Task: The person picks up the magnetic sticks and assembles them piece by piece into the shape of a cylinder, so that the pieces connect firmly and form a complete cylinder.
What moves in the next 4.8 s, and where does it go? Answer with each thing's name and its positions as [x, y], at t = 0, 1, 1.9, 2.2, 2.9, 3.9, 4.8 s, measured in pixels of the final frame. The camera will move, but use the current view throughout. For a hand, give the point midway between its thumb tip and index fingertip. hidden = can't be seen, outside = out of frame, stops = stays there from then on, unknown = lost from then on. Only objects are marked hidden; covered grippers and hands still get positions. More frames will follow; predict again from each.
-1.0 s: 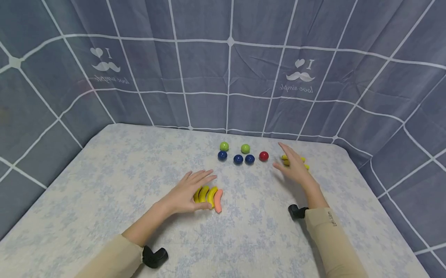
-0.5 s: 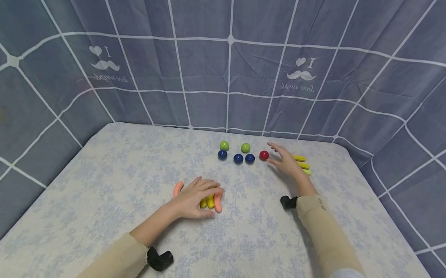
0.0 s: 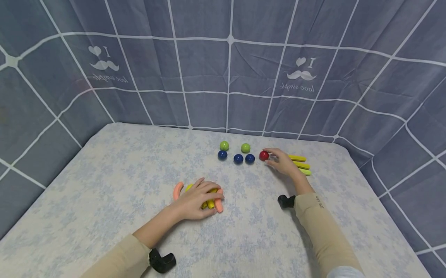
red magnetic ball: [264, 155] [267, 160] [255, 177] [254, 178] [246, 184] [245, 187] [240, 189]
pink curved magnetic stick: [218, 202] [225, 204] [233, 205] [234, 205] [236, 204] [237, 203] [242, 207]
left hand: [218, 205] [225, 208] [234, 200] [234, 200] [234, 200] [237, 199] [239, 193]
right hand: [263, 155] [263, 159] [252, 176] [250, 177] [243, 185] stops

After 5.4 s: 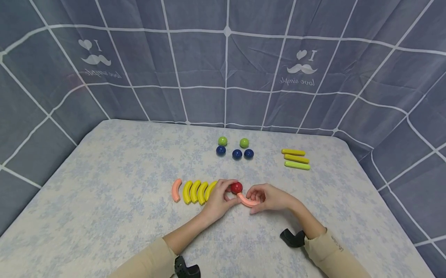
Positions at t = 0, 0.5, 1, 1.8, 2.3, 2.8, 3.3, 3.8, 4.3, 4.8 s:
yellow curved magnetic stick: [208, 191] [208, 191] [208, 191] [209, 191] [211, 191] [214, 192] [219, 189] [225, 188] [227, 187] [228, 184]
left hand: [237, 191] [236, 191] [238, 193] [212, 195] [214, 196] [215, 200] [222, 196] [228, 193] [231, 192] [226, 179]
right hand: [246, 205] [250, 200] [245, 195] [239, 196] stops

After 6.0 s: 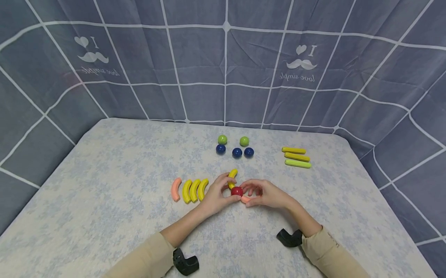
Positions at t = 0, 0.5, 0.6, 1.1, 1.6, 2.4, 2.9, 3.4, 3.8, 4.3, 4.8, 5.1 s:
dark blue magnetic ball: [249, 153] [249, 153] [249, 153] [249, 152] [253, 156] [262, 195] stops
dark blue magnetic ball: [237, 153] [237, 153] [237, 153] [237, 153] [237, 153] [237, 153] [237, 153] [237, 153] [237, 153] [239, 154] [243, 160] [245, 162]
left hand: [236, 191] [238, 192] [238, 193] [240, 199] [240, 201] [240, 198] [239, 197] [238, 196] [238, 198] [237, 198] [233, 180] [231, 180]
right hand: [241, 197] [253, 161] [253, 155] [247, 151] [249, 156] [260, 195] [259, 197] [255, 166] [243, 147] [235, 153] [240, 159] [242, 161]

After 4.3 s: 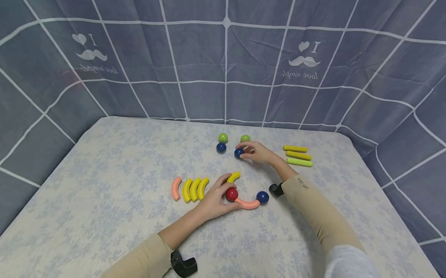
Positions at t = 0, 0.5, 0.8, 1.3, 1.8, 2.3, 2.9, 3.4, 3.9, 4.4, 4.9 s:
red magnetic ball: [232, 195] [231, 195] [231, 195] [231, 195] [231, 195] [231, 195] [230, 197] [241, 203] [241, 203] [246, 208] [252, 207]
pink curved magnetic stick: [247, 205] [247, 205] [247, 205] [247, 205] [247, 205] [247, 205] [246, 207] [259, 202] [258, 202] [259, 199] [258, 192]
yellow curved magnetic stick: [232, 178] [232, 179] [232, 179] [231, 178] [231, 179] [231, 179] [229, 180] [230, 190] [230, 191] [231, 201] [234, 205]
dark blue magnetic ball: [263, 198] [263, 198] [263, 198] [263, 198] [263, 198] [263, 198] [261, 197] [263, 186] [262, 185] [256, 182] [252, 178]
dark blue magnetic ball: [239, 153] [244, 159] [246, 161] [245, 169] [245, 171] [244, 173] [242, 173] [235, 175] [233, 175] [228, 183] [227, 190]
left hand: [237, 197] [233, 180] [231, 179] [230, 178] [230, 179] [231, 177] [233, 178] [232, 192] [234, 191] [232, 194] [234, 201]
right hand: [236, 152] [241, 158] [242, 160] [242, 169] [241, 172] [252, 176] [259, 196] [262, 184] [260, 186] [256, 182] [255, 188]

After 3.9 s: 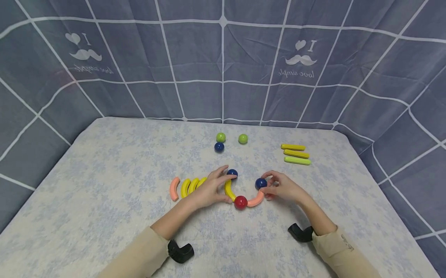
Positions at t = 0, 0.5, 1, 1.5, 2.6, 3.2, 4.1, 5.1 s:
red magnetic ball: [240, 202] [245, 207] [251, 206] [258, 201] [264, 192] stops
pink curved magnetic stick: [257, 201] [258, 198] [257, 191] [254, 185] [254, 179] stops
yellow curved magnetic stick: [229, 191] [229, 200] [233, 204] [242, 209] [254, 205] stops
dark blue magnetic ball: [261, 184] [255, 181] [250, 177] [242, 177] stops
dark blue magnetic ball: [232, 175] [227, 182] [226, 189] [227, 198] [236, 201] stops
yellow curved magnetic stick: [201, 184] [201, 184] [201, 184] [201, 184] [201, 184] [199, 190] [222, 187] [227, 186]
left hand: [233, 190] [231, 194] [233, 200] [233, 203] [215, 193] [203, 193] [226, 189] [228, 181]
right hand: [259, 184] [255, 181] [254, 187] [250, 182] [253, 184] [253, 184] [253, 184] [241, 174]

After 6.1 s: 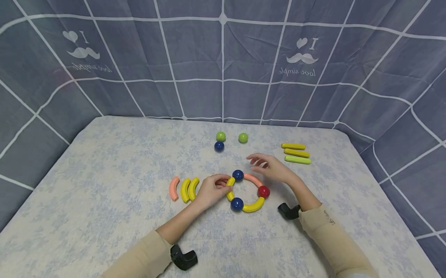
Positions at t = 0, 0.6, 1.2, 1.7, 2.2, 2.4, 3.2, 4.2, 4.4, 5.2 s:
red magnetic ball: [263, 192] [263, 192] [263, 192] [263, 192] [263, 192] [263, 192] [262, 192] [251, 173] [246, 171] [242, 172]
pink curved magnetic stick: [254, 179] [254, 179] [254, 179] [254, 179] [254, 179] [254, 179] [254, 179] [238, 177] [236, 177] [233, 180]
yellow curved magnetic stick: [255, 207] [255, 207] [255, 207] [255, 207] [255, 207] [255, 207] [255, 207] [263, 183] [261, 181] [257, 177]
dark blue magnetic ball: [238, 175] [238, 175] [238, 175] [238, 175] [238, 175] [238, 175] [238, 175] [234, 192] [235, 194] [237, 198]
dark blue magnetic ball: [237, 205] [237, 205] [237, 205] [237, 205] [237, 205] [237, 205] [237, 205] [265, 198] [265, 195] [264, 190]
yellow curved magnetic stick: [229, 188] [230, 189] [229, 189] [230, 189] [229, 189] [229, 189] [230, 190] [248, 204] [251, 204] [254, 203]
light green straight magnetic stick: [298, 159] [297, 160] [297, 161] [290, 156] [273, 177] [270, 179] [270, 181] [254, 160] [250, 159] [244, 160]
left hand: [230, 183] [229, 184] [229, 184] [229, 184] [229, 184] [229, 184] [233, 177] [233, 193] [234, 196] [236, 201]
right hand: [248, 164] [296, 159] [293, 161] [288, 156] [272, 176] [269, 179] [261, 190] [251, 171] [247, 169] [285, 147]

